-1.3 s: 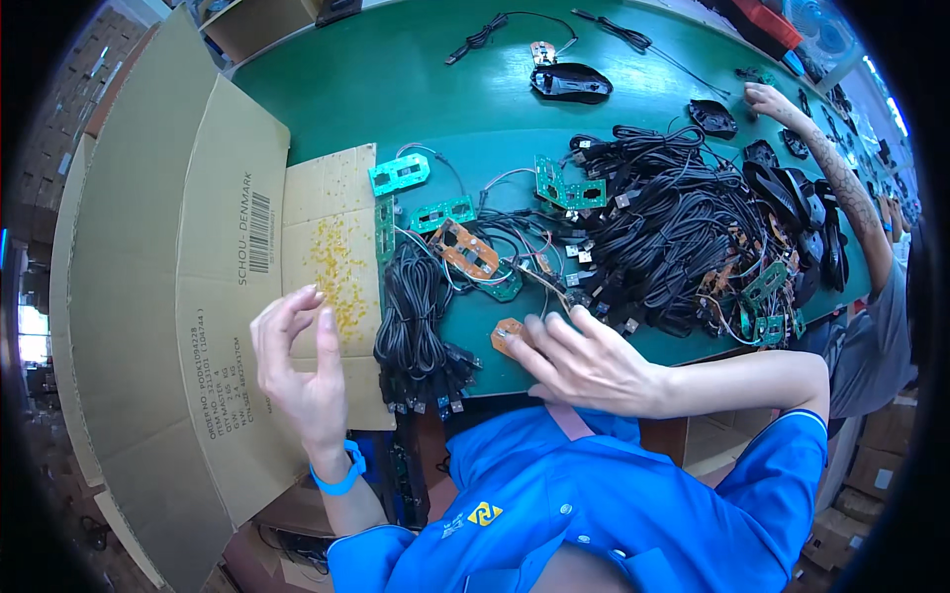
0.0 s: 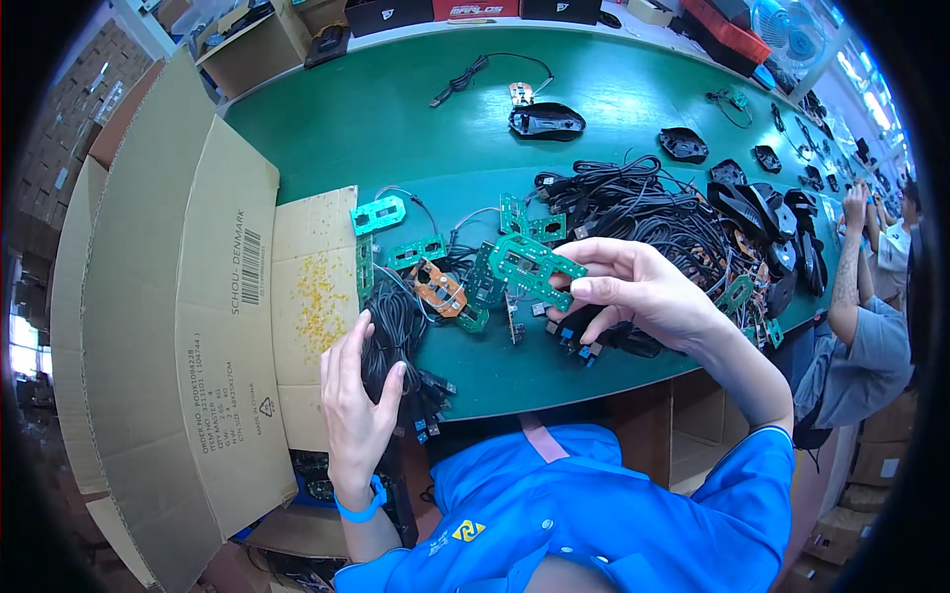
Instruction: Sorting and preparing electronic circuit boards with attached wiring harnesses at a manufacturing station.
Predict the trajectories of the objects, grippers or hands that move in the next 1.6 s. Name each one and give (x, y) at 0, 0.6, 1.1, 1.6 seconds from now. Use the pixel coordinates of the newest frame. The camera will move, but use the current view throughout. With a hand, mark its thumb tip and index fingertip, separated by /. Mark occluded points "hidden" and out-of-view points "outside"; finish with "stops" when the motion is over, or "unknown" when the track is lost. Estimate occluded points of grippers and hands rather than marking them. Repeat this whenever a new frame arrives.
orange and green mouse circuit board with wiring: (534, 270) (545, 266) (524, 368) (531, 375)
right hand: (575, 286)/(552, 257) (580, 287)/(556, 255) (576, 361)/(553, 341) (567, 391)/(545, 373)

